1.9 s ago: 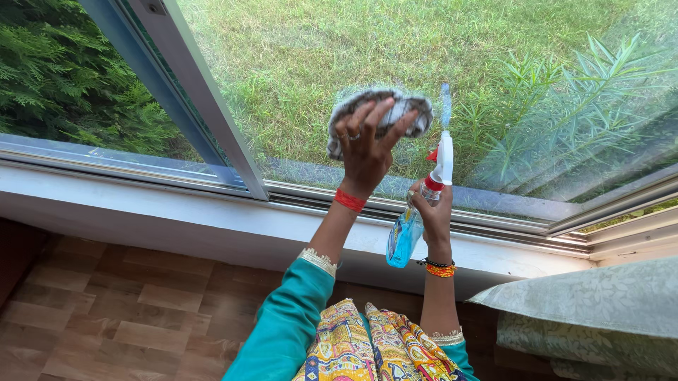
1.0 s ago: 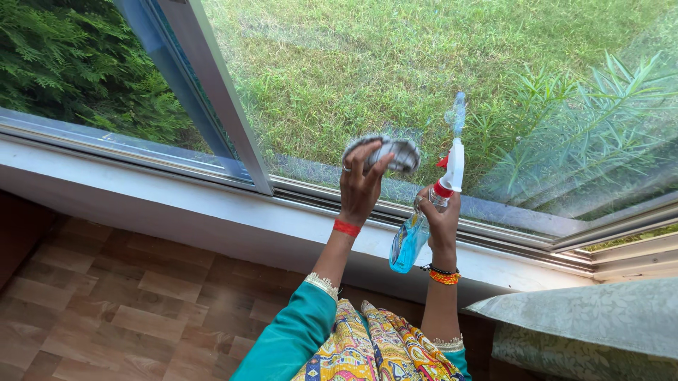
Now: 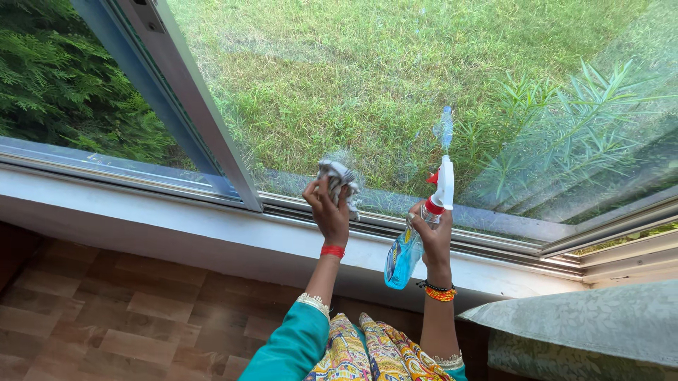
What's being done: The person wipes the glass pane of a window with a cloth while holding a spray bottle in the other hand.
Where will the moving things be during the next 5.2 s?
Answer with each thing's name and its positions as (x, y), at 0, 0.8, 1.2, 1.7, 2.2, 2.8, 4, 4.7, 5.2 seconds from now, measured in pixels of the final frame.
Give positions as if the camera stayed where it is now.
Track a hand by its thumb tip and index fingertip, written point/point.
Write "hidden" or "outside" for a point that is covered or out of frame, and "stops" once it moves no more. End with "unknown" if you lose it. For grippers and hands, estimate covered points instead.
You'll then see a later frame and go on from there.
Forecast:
grey checked cloth: (339, 181) (337, 145) (353, 136) (358, 150) (459, 117) (371, 148) (310, 138) (389, 193) (351, 185)
spray bottle of blue cleaner: (422, 228) (426, 226) (425, 223) (449, 251) (462, 314) (450, 304) (458, 231) (462, 224) (459, 224)
left hand: (344, 187)/(325, 175) (349, 151)/(310, 132) (362, 154)/(350, 132) (364, 168)/(352, 150) (454, 142)/(470, 129) (369, 161)/(381, 151) (315, 152)/(314, 139) (407, 208)/(420, 200) (356, 193)/(372, 186)
right hand: (410, 214)/(417, 206) (415, 217)/(419, 210) (413, 211)/(430, 179) (437, 244)/(463, 199) (451, 298)/(474, 278) (436, 293)/(439, 290) (447, 227)/(473, 180) (451, 216)/(478, 174) (448, 216)/(452, 210)

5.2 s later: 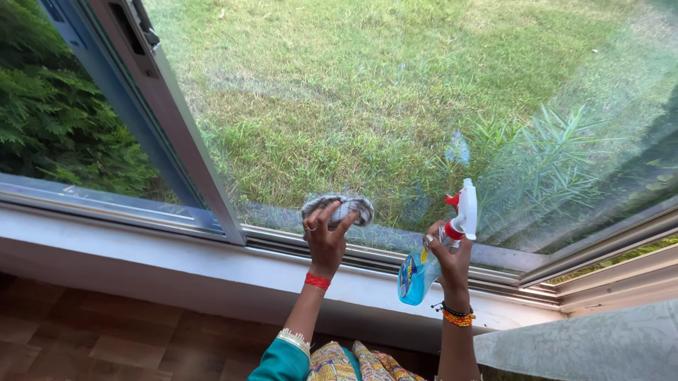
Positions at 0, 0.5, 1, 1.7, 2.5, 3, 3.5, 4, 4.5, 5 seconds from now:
grey checked cloth: (337, 212) (395, 179) (373, 226) (345, 150) (371, 230) (293, 214) (371, 223) (322, 238) (327, 239) (367, 204)
left hand: (341, 219)/(357, 212) (399, 191)/(417, 181) (383, 238)/(398, 231) (350, 162)/(364, 151) (384, 242)/(398, 236) (301, 219)/(309, 214) (386, 235)/(401, 229) (336, 250)/(348, 244) (334, 248)/(349, 241) (375, 215)/(395, 210)
right hand: (429, 239)/(432, 234) (426, 239)/(436, 224) (426, 237)/(432, 226) (423, 235)/(447, 202) (427, 235)/(453, 202) (428, 236)/(453, 202) (430, 237)/(450, 200) stops

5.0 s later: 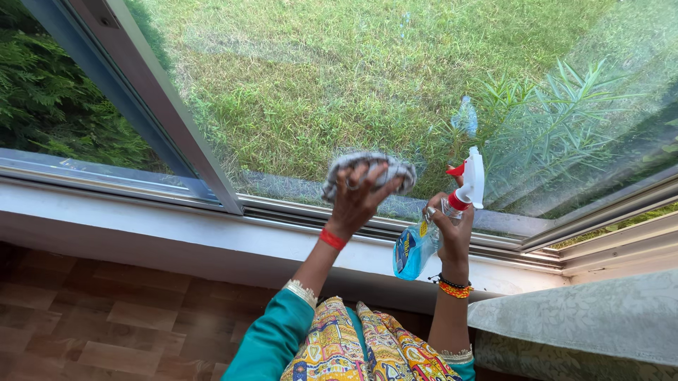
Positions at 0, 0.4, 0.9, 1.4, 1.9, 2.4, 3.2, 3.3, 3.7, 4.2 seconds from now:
grey checked cloth: (369, 174) (306, 139) (352, 189) (327, 89) (382, 151) (355, 201) (362, 107) (363, 131) (350, 194) (355, 145)
spray bottle of blue cleaner: (440, 219) (435, 219) (428, 224) (426, 226) (426, 223) (424, 224) (420, 221) (420, 223) (416, 221) (415, 219)
left hand: (377, 184)/(398, 179) (313, 152)/(313, 139) (352, 198)/(372, 188) (337, 103)/(352, 89) (399, 164)/(413, 156) (368, 211)/(381, 206) (373, 119)/(395, 108) (374, 143)/(393, 136) (365, 206)/(379, 200) (376, 159)/(390, 152)
right hand: (429, 210)/(452, 170) (427, 211)/(451, 172) (418, 217)/(441, 176) (418, 216)/(439, 177) (417, 214)/(440, 175) (416, 214)/(438, 177) (410, 213)/(424, 178) stops

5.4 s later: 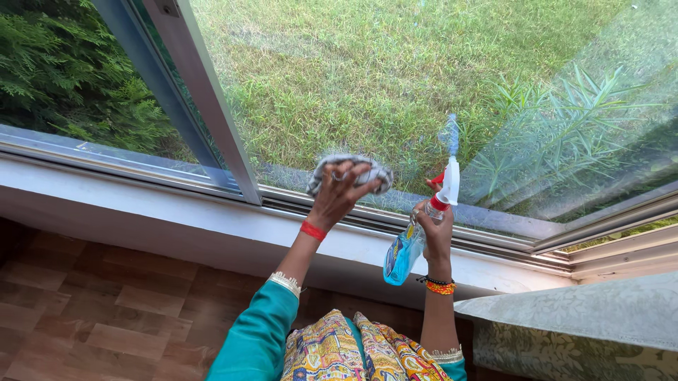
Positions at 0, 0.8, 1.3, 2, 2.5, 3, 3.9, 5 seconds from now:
grey checked cloth: (350, 176) (368, 152) (362, 163) (387, 143) (370, 184) (376, 110) (354, 167) (328, 174)
spray bottle of blue cleaner: (423, 224) (427, 212) stops
left hand: (362, 183)/(379, 180) (374, 160)/(393, 154) (368, 173)/(386, 165) (399, 154)/(417, 147) (379, 193)/(397, 190) (386, 125)/(408, 117) (371, 181)/(385, 177) (344, 185)/(356, 181)

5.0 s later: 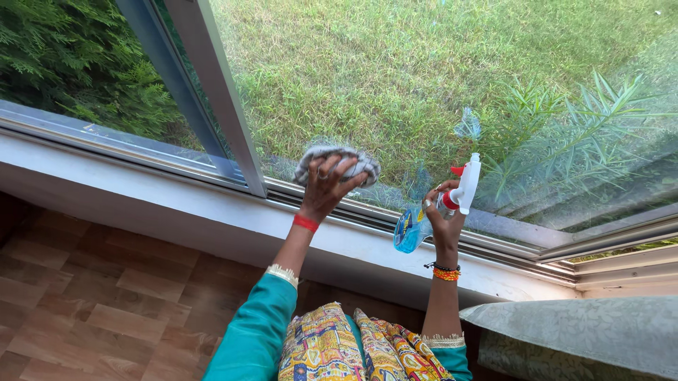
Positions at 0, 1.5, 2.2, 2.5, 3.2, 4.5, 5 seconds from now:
grey checked cloth: (337, 166) (362, 96) (355, 169) (364, 127) (332, 170) (288, 159) (293, 81)
left hand: (353, 179)/(365, 176) (382, 112)/(398, 104) (369, 178)/(382, 174) (383, 142)/(397, 137) (332, 177)/(350, 169) (291, 169)/(284, 154) (297, 94)/(291, 75)

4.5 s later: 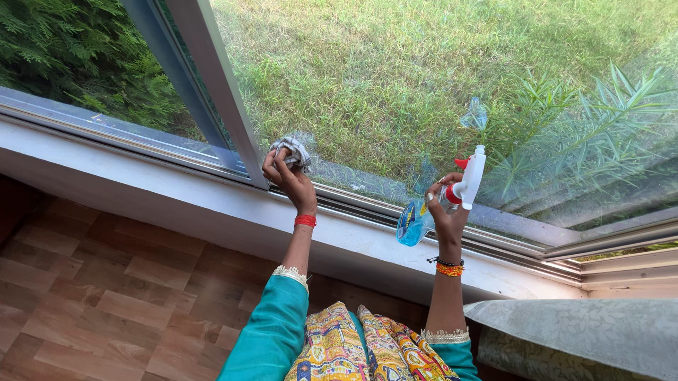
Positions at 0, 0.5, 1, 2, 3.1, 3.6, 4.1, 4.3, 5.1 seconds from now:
grey checked cloth: (291, 155) (296, 74) (288, 152) (341, 165) (377, 161) (322, 97) (409, 112) (401, 152) (392, 121)
spray bottle of blue cleaner: (440, 200) (439, 200) (440, 201) (440, 204) (443, 205) (441, 204) (440, 205) (445, 206) (452, 209)
left hand: (294, 164)/(287, 149) (300, 88)/(294, 69) (290, 157)/(272, 145) (342, 168)/(354, 160) (382, 167)/(401, 161) (325, 112)/(325, 96) (417, 126)/(438, 114) (409, 160)/(431, 153) (394, 132)/(412, 120)
right hand: (428, 193)/(445, 175) (427, 193)/(444, 176) (428, 194)/(445, 178) (428, 196)/(444, 179) (431, 197)/(449, 179) (430, 197)/(449, 178) (429, 198)/(434, 193) (434, 200)/(440, 195) (440, 202)/(454, 187)

